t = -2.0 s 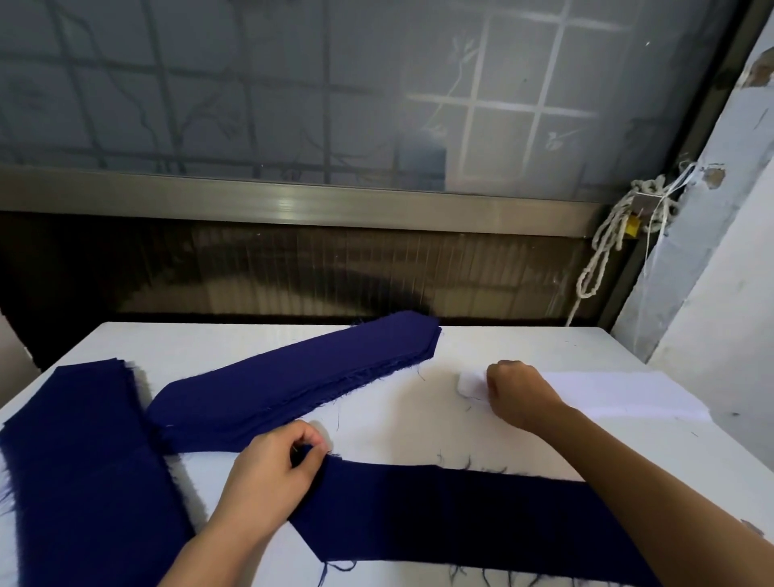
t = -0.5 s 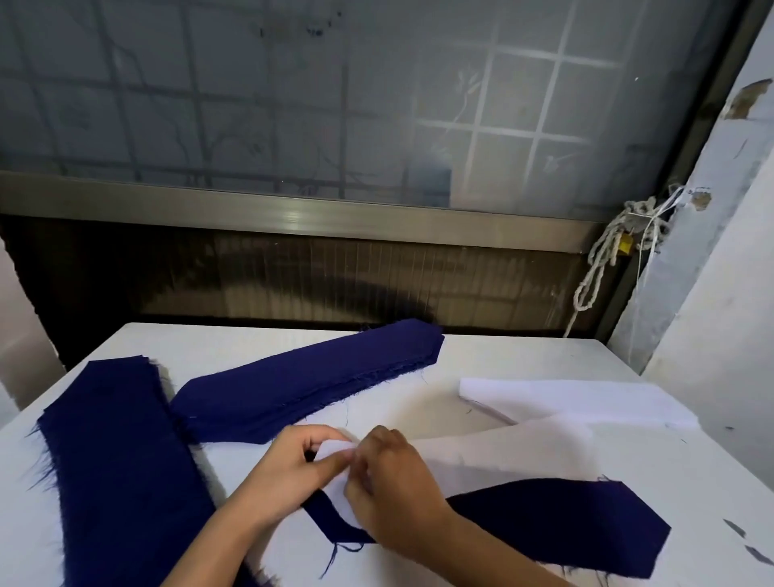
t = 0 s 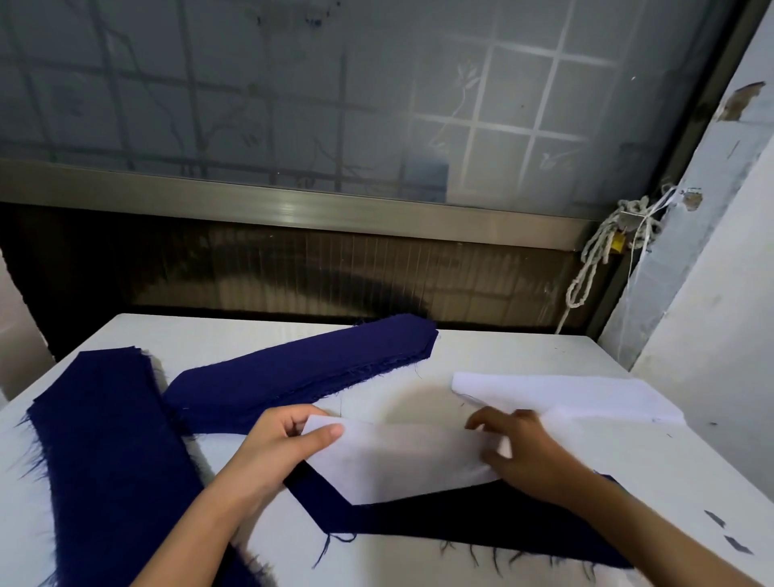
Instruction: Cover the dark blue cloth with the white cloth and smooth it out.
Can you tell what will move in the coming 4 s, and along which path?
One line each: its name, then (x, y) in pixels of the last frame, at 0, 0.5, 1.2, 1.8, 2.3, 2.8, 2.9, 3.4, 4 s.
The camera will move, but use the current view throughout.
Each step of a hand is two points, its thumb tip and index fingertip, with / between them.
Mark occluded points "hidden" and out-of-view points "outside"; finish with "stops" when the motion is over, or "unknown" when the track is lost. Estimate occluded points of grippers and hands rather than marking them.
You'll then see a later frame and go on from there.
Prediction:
thin white cloth piece: (441, 459) (467, 495) stops
thin white cloth piece: (566, 395) (566, 395) (566, 395) (578, 394) (573, 392) (573, 391) (574, 391) (582, 391) (473, 448)
left hand: (340, 429)/(345, 432) (331, 442)/(330, 451) (326, 448)/(334, 424) (322, 434)/(332, 423) (319, 428)/(330, 425) (321, 432)/(332, 424) (321, 431)/(333, 423) (323, 427)/(332, 422) (351, 421)/(340, 468)
right hand: (486, 451)/(467, 427) (629, 512)/(611, 485) (486, 389)/(496, 387) (511, 389)/(513, 398) (478, 392)/(481, 384) (480, 382)/(494, 390) (486, 381)/(496, 388) (509, 380)/(510, 391) (346, 442)/(355, 440)

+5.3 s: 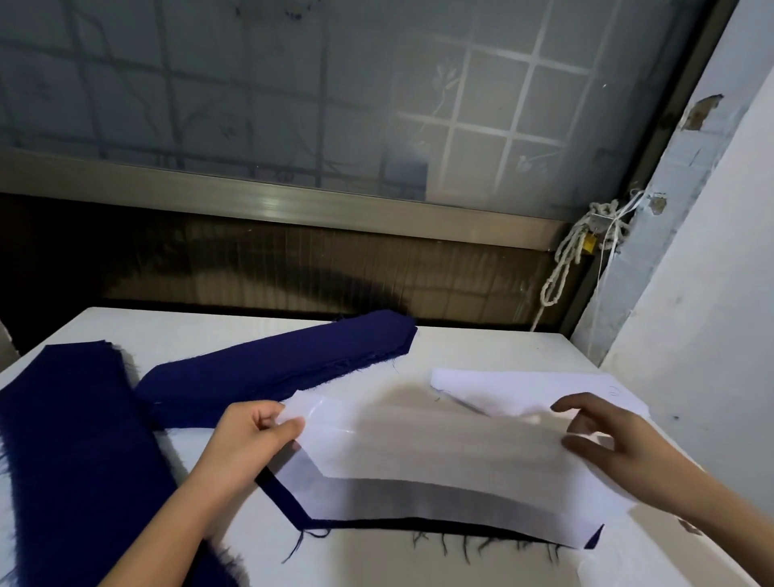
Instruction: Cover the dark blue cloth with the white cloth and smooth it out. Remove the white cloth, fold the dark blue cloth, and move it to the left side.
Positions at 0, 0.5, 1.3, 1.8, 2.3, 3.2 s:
thin white cloth piece: (447, 448) (442, 485) (447, 493) stops
dark blue cloth piece: (278, 366) (278, 366) (288, 361) (289, 356) (295, 346) (391, 457)
left hand: (302, 423)/(264, 444) (300, 450)/(258, 459) (205, 371)/(194, 376) (239, 391)/(245, 395) (237, 363)/(203, 340) (267, 411)/(268, 409)
right hand: (568, 442)/(556, 418) (563, 481)/(558, 452) (588, 474)/(582, 457) (578, 472)/(579, 459) (580, 477)/(583, 457) (522, 466)/(532, 470)

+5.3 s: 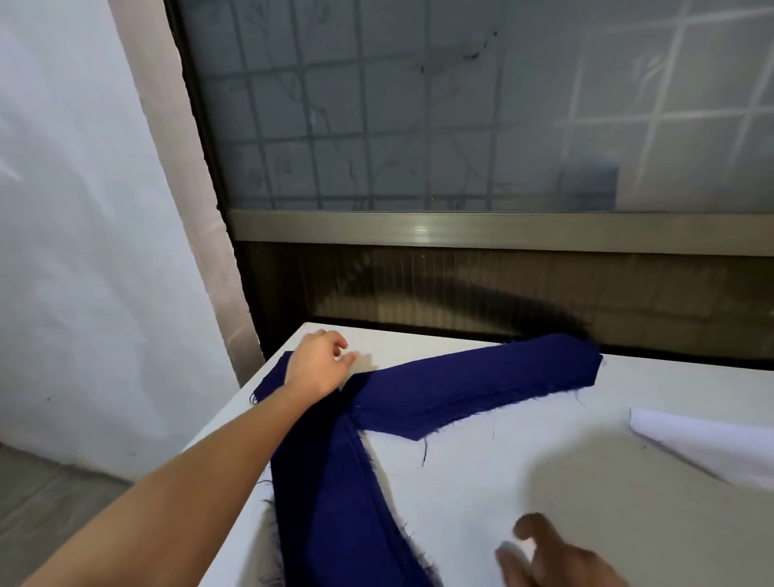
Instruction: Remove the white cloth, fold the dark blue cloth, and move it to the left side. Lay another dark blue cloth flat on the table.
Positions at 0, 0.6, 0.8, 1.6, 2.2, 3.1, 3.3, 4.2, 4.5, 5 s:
dark blue cloth piece: (466, 382) (479, 380) (479, 383) (488, 374) (566, 486) (734, 527) (759, 527) stops
thin white cloth piece: (732, 448) (732, 448) (732, 448) (732, 448) (732, 448) (732, 448) (732, 448) outside outside outside
left hand: (356, 349)/(345, 342) (401, 382)/(386, 379) (390, 386)/(385, 388) (421, 389)/(390, 363) (440, 506)/(464, 472) (480, 465)/(478, 453) (481, 452)/(486, 456) (474, 437)/(480, 449) (491, 445)/(496, 457) (504, 447)/(512, 459)
right hand: (476, 580)/(465, 552) (637, 582)/(650, 567) (632, 581)/(646, 562) (632, 577)/(653, 561) (525, 541)/(522, 444) outside outside (697, 424)/(700, 428) (718, 427)/(723, 438) (690, 432)/(692, 435)

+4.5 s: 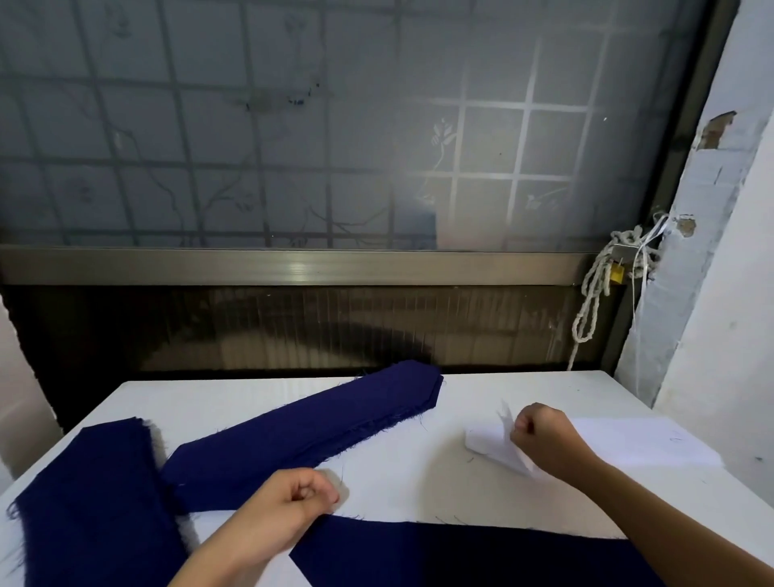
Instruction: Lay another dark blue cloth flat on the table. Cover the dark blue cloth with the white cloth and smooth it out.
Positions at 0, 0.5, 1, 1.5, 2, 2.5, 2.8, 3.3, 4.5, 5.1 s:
thin white cloth piece: (599, 441) (595, 441) (599, 441) (479, 487) (429, 515) (491, 548) (486, 556) (487, 578) (495, 580) (495, 580)
thin white cloth piece: hidden hidden hidden (590, 461) (590, 461) (590, 461) (590, 461) (590, 461) (603, 445) (454, 498)
left hand: (334, 496)/(337, 509) (345, 495)/(353, 507) (343, 498)/(354, 505) (338, 465)/(354, 521) (341, 505)/(339, 513) (338, 509)/(311, 531) (327, 510)/(302, 534) (316, 528)/(288, 536) (318, 499)/(316, 500) (325, 465)/(356, 509)
right hand: (520, 429)/(523, 439) (502, 439)/(504, 440) (521, 436)/(525, 448) (369, 504)/(371, 502) (447, 504)/(430, 480) (633, 503)/(624, 502) (631, 553)/(611, 529) (644, 562)/(630, 538) (556, 440)/(551, 446) (343, 520)/(347, 514)

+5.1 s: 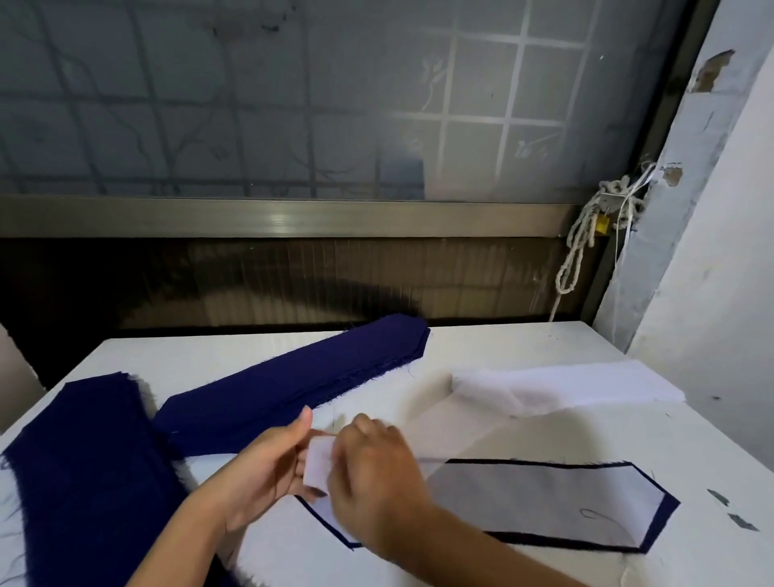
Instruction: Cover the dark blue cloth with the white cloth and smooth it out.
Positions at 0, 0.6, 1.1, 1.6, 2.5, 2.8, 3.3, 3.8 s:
thin white cloth piece: (441, 430) (406, 438) (475, 457) (491, 482) (486, 513) (480, 507) (494, 504) (521, 499)
left hand: (316, 407)/(348, 447) (328, 445)/(335, 436) (320, 439)/(314, 449) (313, 431)/(314, 444) (321, 464)/(312, 474) (313, 464)/(307, 471) (312, 467)/(311, 463) (212, 393)/(196, 401)
right hand: (336, 456)/(339, 451) (416, 446)/(408, 422) (564, 436)/(573, 448) (602, 483)/(611, 488) (635, 485)/(623, 466) (623, 484)/(616, 458) (632, 484)/(625, 453) (642, 486)/(633, 464)

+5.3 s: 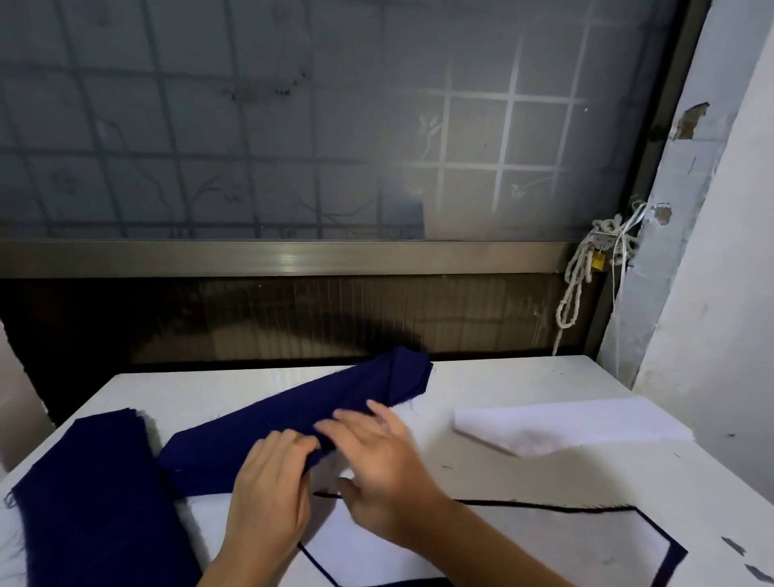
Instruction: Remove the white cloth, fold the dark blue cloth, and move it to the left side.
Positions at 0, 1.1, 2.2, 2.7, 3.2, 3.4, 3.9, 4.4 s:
dark blue cloth piece: (333, 405) (471, 546) (474, 565) (474, 565) (474, 565) (476, 572) (410, 557) (88, 576)
left hand: (304, 460)/(314, 445) (319, 499)/(314, 508) unknown
right hand: (343, 482)/(323, 430) (630, 526)/(624, 506) unknown

